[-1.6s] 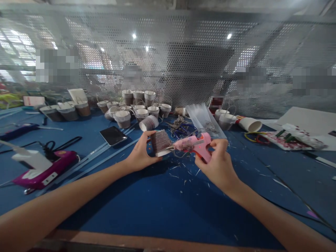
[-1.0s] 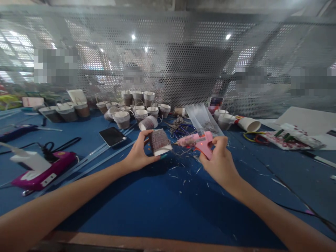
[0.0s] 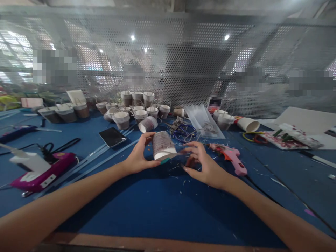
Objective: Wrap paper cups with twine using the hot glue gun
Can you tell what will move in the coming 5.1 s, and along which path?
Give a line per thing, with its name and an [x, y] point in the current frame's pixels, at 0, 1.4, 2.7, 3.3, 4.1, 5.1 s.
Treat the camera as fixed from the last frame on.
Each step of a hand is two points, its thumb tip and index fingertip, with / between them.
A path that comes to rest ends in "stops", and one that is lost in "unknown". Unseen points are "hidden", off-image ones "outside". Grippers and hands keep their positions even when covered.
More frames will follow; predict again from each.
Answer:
right hand: [185, 167]/[187, 148] [193, 178]/[185, 170] [197, 161]/[190, 161] [190, 169]/[185, 170] [193, 158]/[189, 160] [186, 165]/[179, 164]

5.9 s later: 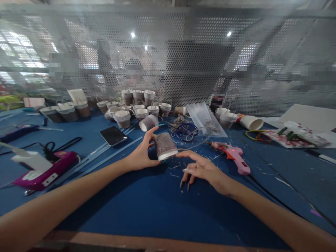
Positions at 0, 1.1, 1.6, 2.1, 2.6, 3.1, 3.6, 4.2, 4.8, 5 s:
twine-wrapped paper cup: [166, 146] [158, 136] [155, 135] [156, 138] [161, 140] [162, 140] [162, 142] [161, 140] stops
pink hot glue gun: [234, 155] [234, 155] [232, 151] [232, 142] [209, 135] [197, 142] [194, 143] [196, 140] [200, 137] [201, 139]
strand of twine: [183, 150] [185, 146] [179, 157] stops
left hand: [160, 161]/[159, 128] [159, 150]/[150, 125] [155, 146]/[148, 126] [155, 149]/[154, 126] [159, 152]/[156, 129] [161, 154]/[158, 130] [160, 154]/[160, 131] [159, 152]/[158, 130] stops
right hand: [185, 169]/[176, 156] [198, 148]/[199, 145] [219, 151]/[240, 145] [226, 146]/[243, 135] [206, 144]/[219, 129] [196, 153]/[206, 136] [197, 153]/[201, 140] [202, 151]/[203, 141] [205, 148]/[207, 142] [203, 147]/[208, 139]

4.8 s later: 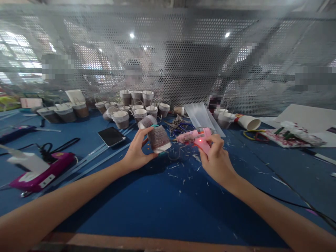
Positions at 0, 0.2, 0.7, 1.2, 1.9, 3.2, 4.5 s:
pink hot glue gun: [197, 137] [198, 139] [229, 147] [238, 155] stops
strand of twine: [176, 157] [176, 157] [176, 157] [177, 166] [180, 152] [180, 158] [185, 152]
left hand: [157, 152]/[154, 130] [159, 154]/[154, 129] [159, 155]/[153, 128] [159, 158]/[152, 128] [154, 149]/[153, 126] [156, 156]/[160, 132] [158, 159]/[156, 133]
right hand: [203, 148]/[204, 142] [201, 148]/[205, 139] [220, 143]/[226, 136] [183, 163]/[186, 157] [189, 157]/[197, 165] [198, 160]/[195, 152] [200, 166]/[193, 153]

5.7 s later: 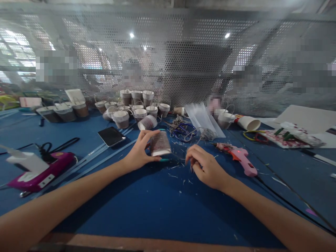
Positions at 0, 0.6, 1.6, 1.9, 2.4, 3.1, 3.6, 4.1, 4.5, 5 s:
pink hot glue gun: [239, 155] [233, 150] [205, 138] [196, 142] [194, 145] [196, 143] [198, 142] [203, 141] [212, 138] [219, 145]
left hand: [161, 159]/[158, 132] [159, 155]/[155, 127] [160, 156]/[158, 132] [159, 156]/[157, 134] [160, 157]/[157, 134] [159, 157]/[157, 135] [158, 156]/[156, 135] [158, 156]/[154, 133] [159, 159]/[157, 135] [156, 153]/[153, 131]
right hand: [197, 163]/[189, 164] [211, 153]/[220, 147] [202, 146]/[214, 132] [196, 152]/[207, 135] [196, 153]/[202, 137] [201, 152]/[202, 138] [204, 151]/[204, 139] [201, 149]/[210, 137] [208, 144]/[219, 136] [211, 143]/[217, 133]

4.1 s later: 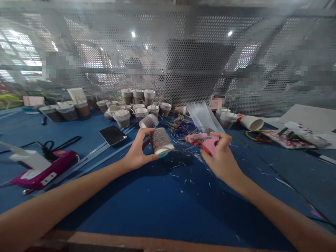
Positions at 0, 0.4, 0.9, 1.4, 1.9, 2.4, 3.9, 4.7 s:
twine-wrapped paper cup: [162, 141] [163, 144] [160, 140] [164, 143] [166, 148] [165, 146] [163, 144] [161, 145]
pink hot glue gun: [205, 140] [215, 138] [221, 145] [232, 153] [232, 153] [232, 153] [232, 153] [230, 150]
right hand: [203, 148]/[212, 136] [210, 144]/[221, 136] [213, 143]/[219, 132] [181, 163]/[185, 153] [190, 149]/[192, 156] [190, 164]/[181, 164] [193, 156]/[189, 160] [209, 146]/[215, 137]

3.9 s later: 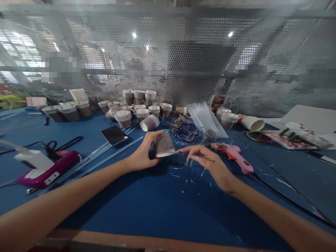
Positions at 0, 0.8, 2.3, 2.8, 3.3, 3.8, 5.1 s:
pink hot glue gun: [234, 153] [231, 150] [198, 143] [197, 143] [200, 141] [201, 141] [247, 157]
left hand: [158, 159]/[163, 133] [160, 160]/[162, 133] [161, 155]/[158, 131] stops
right hand: [194, 156]/[190, 160] [210, 147]/[216, 138] [200, 152]/[210, 135] [203, 153]/[208, 135] [205, 151]/[209, 134] [205, 152]/[208, 133] [198, 180]/[187, 162]

